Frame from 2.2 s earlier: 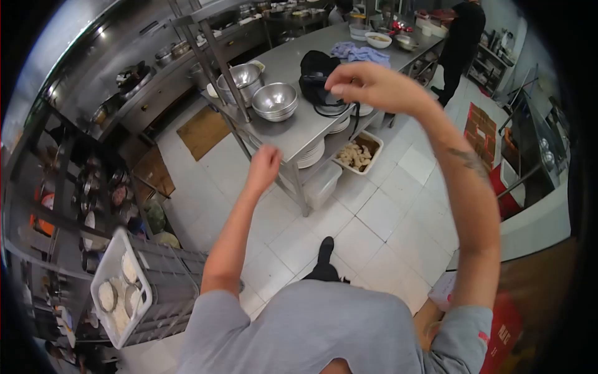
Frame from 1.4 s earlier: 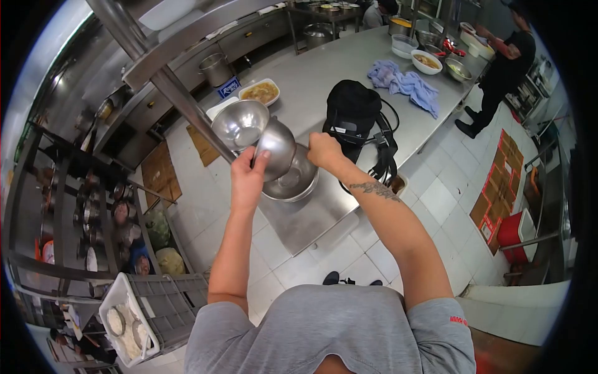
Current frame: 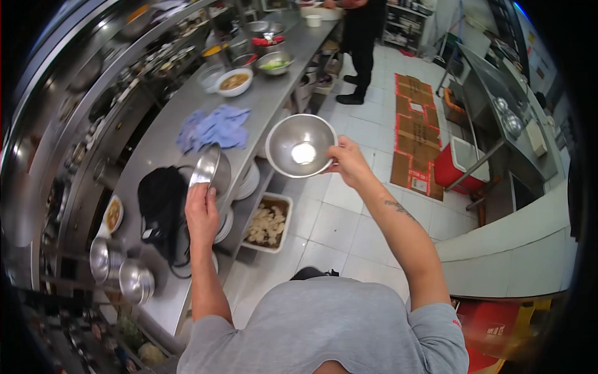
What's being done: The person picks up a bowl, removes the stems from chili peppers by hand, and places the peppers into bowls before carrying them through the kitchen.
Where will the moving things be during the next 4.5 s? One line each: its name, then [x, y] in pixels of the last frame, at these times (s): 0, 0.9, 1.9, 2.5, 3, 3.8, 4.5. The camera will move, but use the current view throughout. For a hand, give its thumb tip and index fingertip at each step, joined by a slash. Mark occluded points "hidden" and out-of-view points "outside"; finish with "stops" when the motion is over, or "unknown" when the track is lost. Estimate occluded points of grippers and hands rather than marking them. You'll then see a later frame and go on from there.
small steel bowl: [211, 169] [424, 53] [383, 112] [354, 151] [354, 160] [356, 158] [360, 155]
larger steel bowl: [301, 146] [415, 81] hidden hidden hidden hidden hidden
left hand: [210, 189]/[209, 187] [418, 85]/[417, 78] [353, 147]/[348, 148] [326, 185]/[322, 186] [329, 195]/[327, 197] [331, 193]/[328, 196] [335, 191]/[332, 194]
right hand: [327, 150]/[328, 146] [425, 91]/[425, 91] [437, 146]/[437, 147] [420, 145]/[419, 147] [411, 140]/[412, 143] stops

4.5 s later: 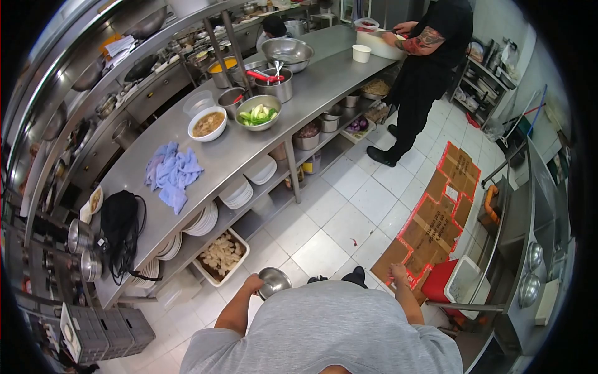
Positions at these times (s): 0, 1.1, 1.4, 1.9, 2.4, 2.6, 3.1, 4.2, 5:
small steel bowl: [273, 282] [272, 286] [272, 286] [272, 284] [269, 284] [268, 283] [271, 281] [230, 164] [227, 163]
plastic bag of red chilies: [365, 25] [365, 25] [365, 25] [365, 25] [365, 25] [365, 25] [365, 25] [365, 25] [322, 80]
left hand: [260, 282]/[259, 282] [262, 284]/[259, 289] [263, 285]/[259, 288] [263, 283]/[260, 287] [257, 284]/[256, 288] [256, 283]/[255, 287] [256, 280]/[256, 281] [225, 181]/[222, 178] [229, 177]/[223, 177]
right hand: [390, 263]/[389, 267] [385, 260]/[385, 264] [385, 256]/[384, 261] [385, 264]/[385, 268] [382, 257]/[381, 261] [380, 257]/[380, 261] [382, 257]/[381, 261] [372, 181]/[370, 184] [317, 67]/[329, 60]

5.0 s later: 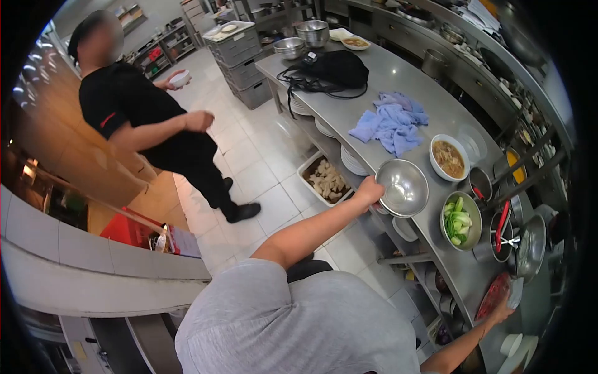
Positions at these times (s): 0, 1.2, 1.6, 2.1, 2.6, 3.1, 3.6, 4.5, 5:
small steel bowl: [402, 187] [401, 150] [390, 142] [392, 134] [387, 133] [352, 95] stops
plastic bag of red chilies: [498, 295] [442, 157] [423, 150] [418, 165] [409, 161] [414, 151] stops
left hand: [384, 190]/[387, 183] [384, 137]/[389, 133] [374, 123]/[376, 115] [398, 168]/[411, 166] [379, 115]/[380, 107] [334, 90]/[333, 82] [380, 110]/[384, 100] [376, 113]/[385, 103] [397, 124]/[408, 111]
right hand: [509, 292]/[514, 307] [457, 182]/[463, 180] [438, 171]/[438, 174] [446, 188]/[443, 187] [427, 167]/[426, 167] [425, 166]/[432, 160] [409, 160]/[412, 160] [433, 171]/[430, 170] [423, 159]/[421, 160]

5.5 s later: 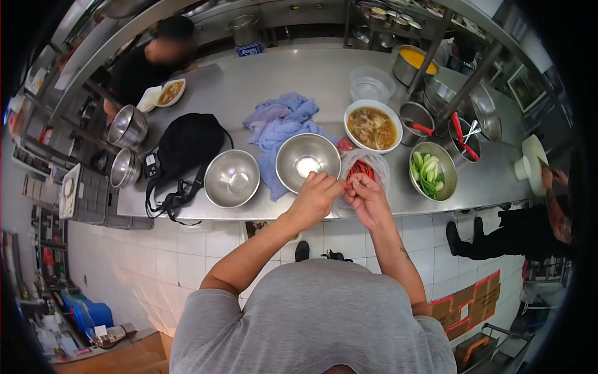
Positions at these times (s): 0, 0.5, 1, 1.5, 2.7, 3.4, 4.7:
red chili pepper: [349, 186] [345, 191] [308, 169] [308, 169] [308, 169] [308, 169] hidden
red chili pepper: hidden hidden hidden hidden [346, 178] [298, 151] hidden
left hand: [336, 193]/[342, 186] [331, 198]/[340, 189] [347, 190]/[355, 181] [349, 180]/[351, 175] [345, 168]/[345, 172] [274, 165]/[279, 165] [333, 172]/[332, 167]
right hand: [355, 180]/[354, 181] [352, 184]/[351, 187] [364, 186]/[361, 184] [376, 182]/[373, 172] [352, 180]/[351, 177] [314, 155]/[314, 150] [359, 171]/[357, 175]

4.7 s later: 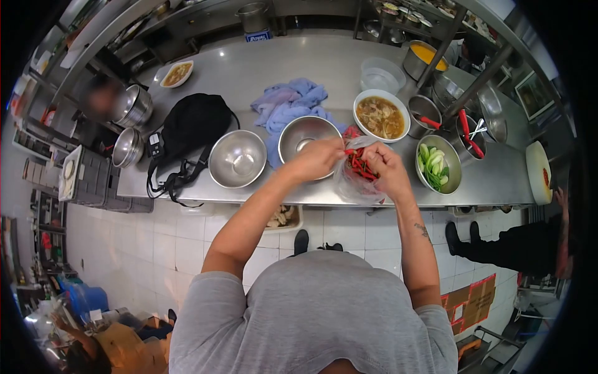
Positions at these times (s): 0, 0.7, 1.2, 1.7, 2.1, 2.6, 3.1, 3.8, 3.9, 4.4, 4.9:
red chili pepper: hidden [367, 169] [323, 140] hidden hidden hidden hidden hidden hidden hidden hidden
red chili pepper: hidden hidden hidden hidden hidden [372, 154] [328, 136] hidden hidden hidden hidden
red chili pepper: hidden hidden hidden hidden hidden hidden hidden [374, 158] [376, 160] [354, 150] hidden
left hand: [342, 156]/[341, 151] [359, 170]/[359, 168] [268, 134]/[274, 136] [351, 158]/[354, 160] [368, 165]/[365, 161] [366, 158]/[361, 153] [316, 127]/[318, 129] [329, 146]/[329, 145] [353, 157]/[349, 154] [346, 146]/[345, 152] [290, 156]/[294, 155]
right hand: [368, 156]/[366, 160] [367, 172]/[366, 166] [327, 144]/[325, 141] [388, 145]/[381, 151] [385, 169]/[383, 159] [381, 158]/[380, 153] [344, 136]/[340, 134] [379, 160]/[379, 158] [384, 162]/[382, 160] [357, 146]/[352, 154] [360, 165]/[363, 159]

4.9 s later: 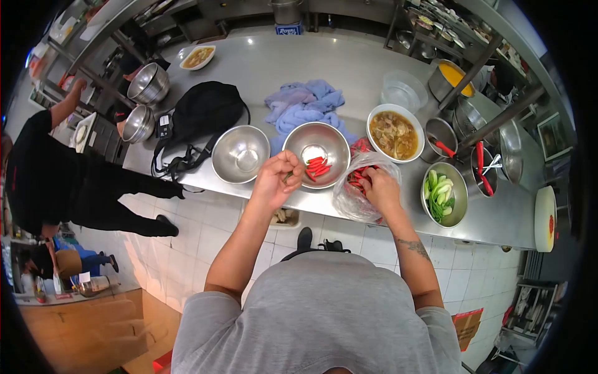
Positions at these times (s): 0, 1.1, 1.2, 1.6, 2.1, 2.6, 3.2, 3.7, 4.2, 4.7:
red chili pepper: hidden [342, 207] [345, 200] [339, 164] [332, 152] [327, 154] hidden hidden hidden hidden
red chili pepper: hidden hidden hidden hidden hidden hidden [368, 181] [358, 166] hidden hidden
left hand: [290, 163]/[295, 163] [313, 200]/[313, 203] [300, 209]/[301, 209] [295, 215]/[296, 218] [305, 216]/[309, 216] [313, 214]/[316, 216] [355, 187]/[353, 181] [352, 163]/[350, 161] [324, 162]/[322, 167] [362, 180]/[360, 176]
right hand: [364, 181]/[368, 176] [344, 212]/[348, 206] [347, 205]/[351, 199] [341, 170]/[347, 166] [337, 157]/[340, 153] [335, 158]/[337, 150] [375, 190]/[371, 179] [358, 175]/[360, 166] [375, 177]/[371, 172] [383, 166]/[382, 167]

